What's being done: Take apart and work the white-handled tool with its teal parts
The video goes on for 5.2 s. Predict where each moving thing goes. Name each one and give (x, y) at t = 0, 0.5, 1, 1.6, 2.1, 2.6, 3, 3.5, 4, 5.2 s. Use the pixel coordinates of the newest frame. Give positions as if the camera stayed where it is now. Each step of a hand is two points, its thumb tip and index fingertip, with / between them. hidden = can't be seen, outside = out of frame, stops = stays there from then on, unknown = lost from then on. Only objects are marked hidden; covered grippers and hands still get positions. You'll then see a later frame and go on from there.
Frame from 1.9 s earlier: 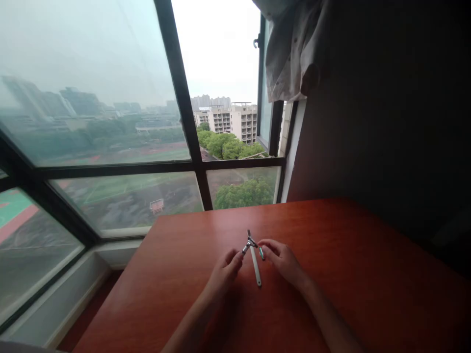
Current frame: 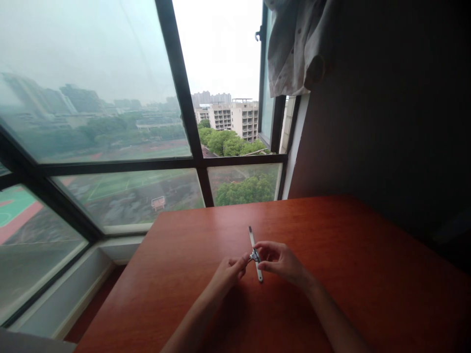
silver razor handle: (249, 259) (248, 257) (246, 252) (244, 251) (243, 249) (240, 244) (241, 246) (240, 246) (240, 246) (235, 244)
teal razor cartridge: (256, 255) (257, 253) (309, 243) (310, 242) (311, 244) stops
left hand: (248, 253)/(238, 278) (247, 253)/(237, 279) (245, 250)/(241, 273) (244, 250)/(241, 271) (242, 250)/(241, 266) (238, 247)/(239, 260) (238, 248)/(239, 261) (239, 248)/(240, 262) (239, 248)/(239, 262) (233, 244)/(236, 258)
right hand: (257, 269)/(254, 250) (258, 266)/(254, 249) (310, 250)/(306, 241) (312, 245)/(306, 239) (300, 240)/(296, 236) (273, 248)/(270, 250) (270, 247)/(263, 242) (255, 254)/(253, 247) (254, 261)/(251, 248) (264, 248)/(259, 254)

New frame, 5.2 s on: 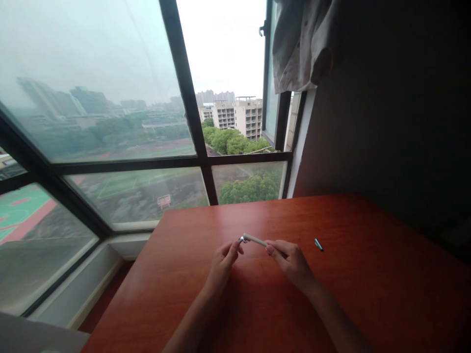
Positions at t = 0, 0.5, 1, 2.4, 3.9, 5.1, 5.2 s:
left hand: (238, 242)/(241, 256) (238, 243)/(241, 256) (238, 243)/(242, 253) (241, 248)/(242, 248) stops
right hand: (268, 247)/(264, 252) (269, 247)/(264, 249) (272, 246)/(266, 247) (273, 246)/(269, 244) (274, 245)/(271, 243) (272, 246)/(267, 247) (272, 246)/(267, 247)

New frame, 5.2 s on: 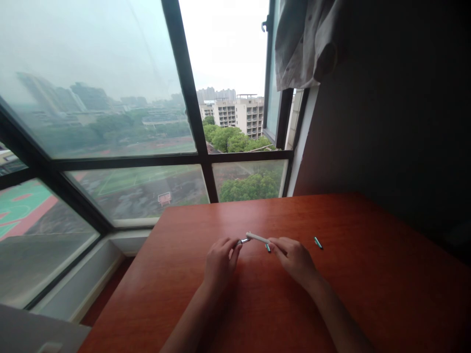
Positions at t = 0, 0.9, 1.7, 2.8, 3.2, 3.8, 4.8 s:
silver razor handle: (242, 241) (241, 236) (244, 238) (237, 233) (242, 237) (237, 233) (241, 235)
right hand: (271, 244)/(267, 244) (270, 242)/(263, 250) (269, 242)/(260, 250) (268, 243)/(261, 254) (268, 242)/(260, 252) stops

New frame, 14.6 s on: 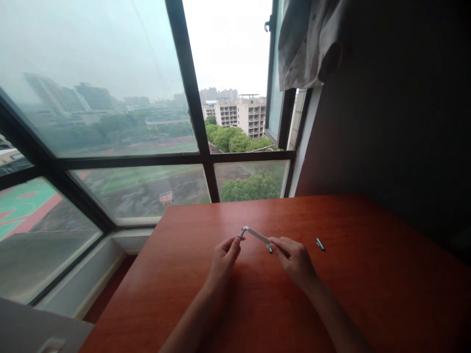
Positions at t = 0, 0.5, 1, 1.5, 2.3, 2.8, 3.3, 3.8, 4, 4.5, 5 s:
right hand: (273, 245)/(267, 244) (273, 245)/(268, 244) (273, 245)/(268, 244) (274, 245)/(268, 243) (274, 245)/(267, 248) (274, 244)/(268, 249) (275, 244)/(269, 249) (273, 244)/(267, 247) (270, 244)/(263, 250) (269, 245)/(260, 249) (269, 244)/(259, 250)

